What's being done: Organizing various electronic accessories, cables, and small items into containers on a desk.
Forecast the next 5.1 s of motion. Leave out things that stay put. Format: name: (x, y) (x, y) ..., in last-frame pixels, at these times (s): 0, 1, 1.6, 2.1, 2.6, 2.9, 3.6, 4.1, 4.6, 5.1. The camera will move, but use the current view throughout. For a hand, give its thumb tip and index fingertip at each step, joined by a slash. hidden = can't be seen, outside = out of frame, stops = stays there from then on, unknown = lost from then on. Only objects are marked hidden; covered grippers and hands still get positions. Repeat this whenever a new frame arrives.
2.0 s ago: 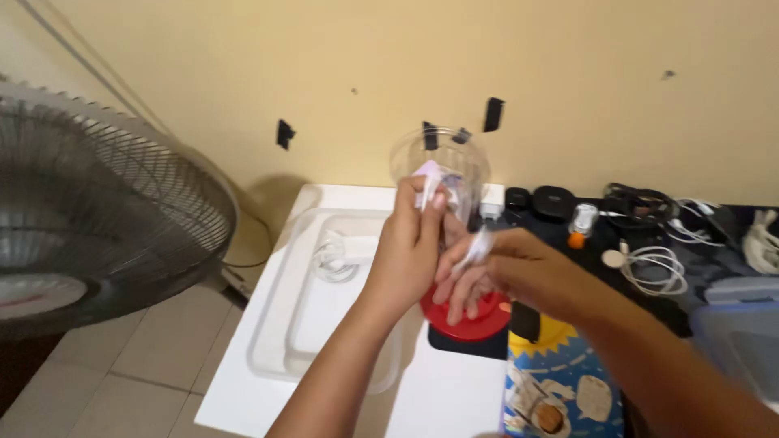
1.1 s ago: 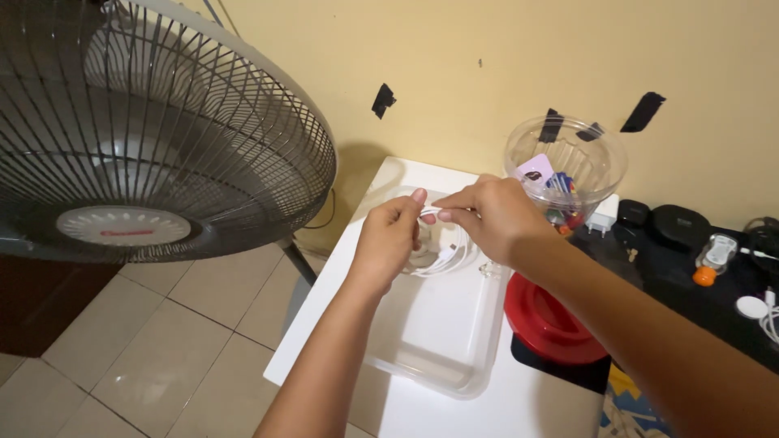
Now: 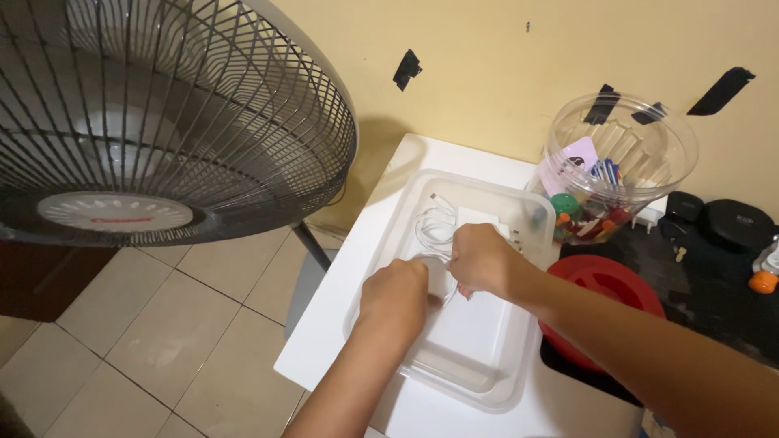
coiled white USB cable: (436, 277) (459, 259) (434, 271) stops
white watch charger cable with round puck: outside outside outside outside outside outside (692, 231) (498, 248) (413, 285) (403, 270)
left hand: (432, 305)/(419, 290) (464, 288)/(445, 276) outside outside outside outside (716, 236)/(717, 224) (501, 251)/(508, 236) (410, 277)/(419, 266) (385, 253)/(401, 239)
right hand: (450, 265)/(461, 278) (524, 235)/(518, 229) outside outside outside outside outside/(767, 264) (564, 285)/(561, 225) (467, 280)/(446, 243) (425, 258)/(421, 256)

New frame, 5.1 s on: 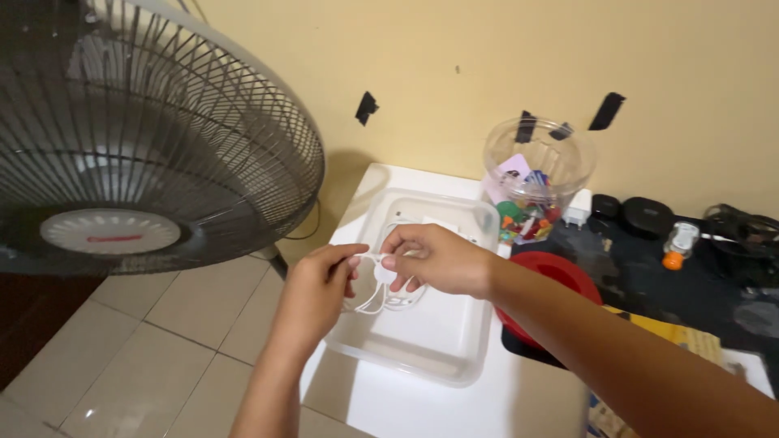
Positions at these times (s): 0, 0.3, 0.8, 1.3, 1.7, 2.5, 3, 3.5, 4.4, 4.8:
white watch charger cable with round puck: (372, 282) (384, 287) (400, 283) (400, 275) (399, 262) stops
bundled beige cable: outside outside outside outside outside outside outside outside (416, 264) (388, 292)
left hand: (352, 262)/(365, 250) (362, 270)/(374, 254) (362, 288)/(385, 259) (375, 298)/(394, 287) (530, 247)/(536, 224) outside/(777, 328) (749, 368)/(743, 318) (754, 271)/(725, 253) (412, 252)/(426, 244) (376, 271)/(380, 253)
right hand: (387, 263)/(384, 263) (385, 261)/(381, 258) (406, 259)/(410, 269) (414, 255)/(415, 241) (551, 232)/(536, 227) outside outside outside (439, 256)/(427, 246) (391, 287)/(392, 289)

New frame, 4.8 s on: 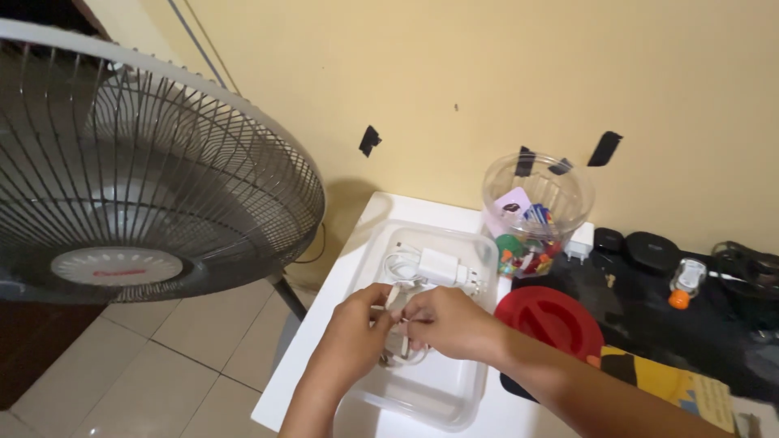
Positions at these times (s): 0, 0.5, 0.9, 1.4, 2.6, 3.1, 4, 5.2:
bundled beige cable: (399, 331) (388, 376) (373, 362) stops
black adapter with white cable: outside outside outside outside outside outside outside (413, 321)
left hand: (387, 314)/(392, 294) (384, 301)/(393, 285) (451, 290)/(450, 270) (763, 340)/(756, 318) outside outside outside (388, 339)/(369, 313)
right hand: (402, 329)/(403, 330) (389, 354)/(390, 352) (428, 350)/(421, 333) (730, 341)/(714, 318) outside outside outside (426, 347)/(406, 313)

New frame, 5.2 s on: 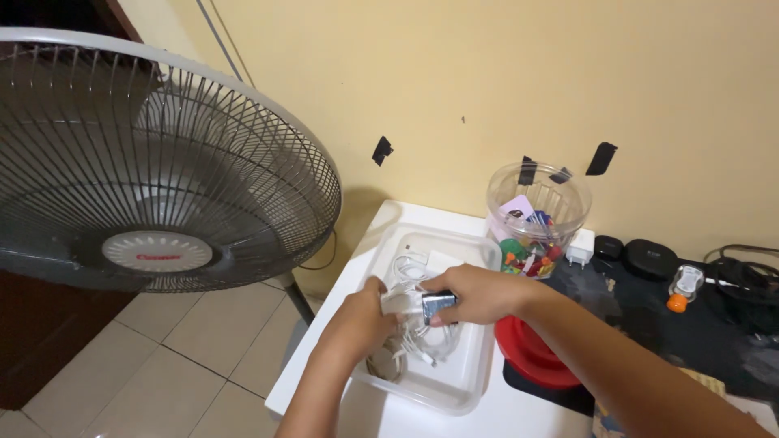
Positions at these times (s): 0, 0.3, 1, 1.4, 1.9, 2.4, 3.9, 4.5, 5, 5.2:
black adapter with white cable: (422, 304) (432, 345) (445, 354) stops
coiled black audio cable: (742, 268) (742, 268) (742, 268) (742, 268) (742, 268) (761, 282) outside outside outside (769, 267)
left hand: (399, 319)/(383, 297) (402, 336)/(405, 339) (429, 313)/(423, 310) (665, 296)/(654, 259) (757, 295)/(753, 280) (749, 281)/(739, 266) outside outside outside (776, 242)/(774, 252)
right hand: (434, 325)/(416, 297) (441, 354)/(418, 336) (461, 326)/(458, 310) (671, 286)/(662, 282) outside outside outside outside outside/(751, 308) outside/(774, 305)

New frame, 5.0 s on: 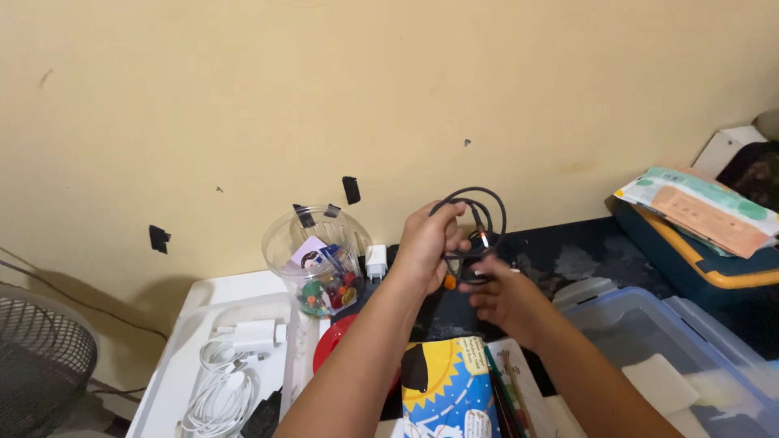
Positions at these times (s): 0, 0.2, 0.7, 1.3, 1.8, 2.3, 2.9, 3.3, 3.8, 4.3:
coiled black audio cable: (470, 229) (462, 243) (367, 308) outside outside outside outside stops
short white dongle cable: (488, 273) (488, 273) (488, 273) (488, 273) (488, 273) (488, 273) (488, 273) (488, 273) (499, 293) (517, 268)
left hand: (460, 204)/(454, 217) (445, 229)/(445, 237) (363, 290)/(366, 300) (181, 427)/(200, 411) outside outside (286, 378)/(284, 362) (451, 333)/(444, 325) (468, 305)/(471, 297) (488, 285)/(475, 277)
right hand: (490, 260)/(477, 271) (492, 260)/(484, 265) (372, 271)/(369, 271) (174, 414)/(175, 404) outside outside (322, 345)/(320, 342) (501, 293)/(503, 281) (509, 298)/(509, 287) (531, 276)/(534, 275)

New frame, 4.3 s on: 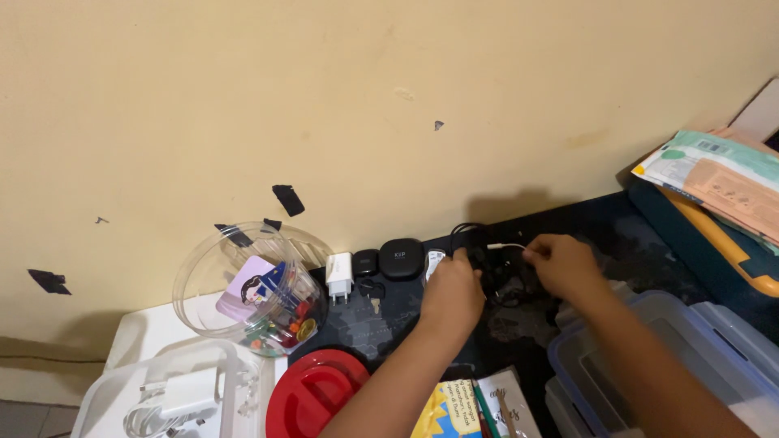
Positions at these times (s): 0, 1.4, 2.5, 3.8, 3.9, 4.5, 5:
black charger with black cable: (477, 252) (398, 259) outside outside stops
short white dongle cable: (510, 246) (367, 261) hidden hidden hidden outside outside
blue and yellow space picture book: (447, 414) (447, 414) (447, 414) (447, 414) (447, 414) outside outside
left hand: (479, 274)/(463, 264) (398, 312)/(373, 278) outside outside outside outside/(355, 435) outside
right hand: (526, 254)/(530, 252) (399, 274)/(405, 258) outside (355, 391)/(360, 367) (427, 373)/(430, 357) outside/(520, 423) outside/(515, 422)

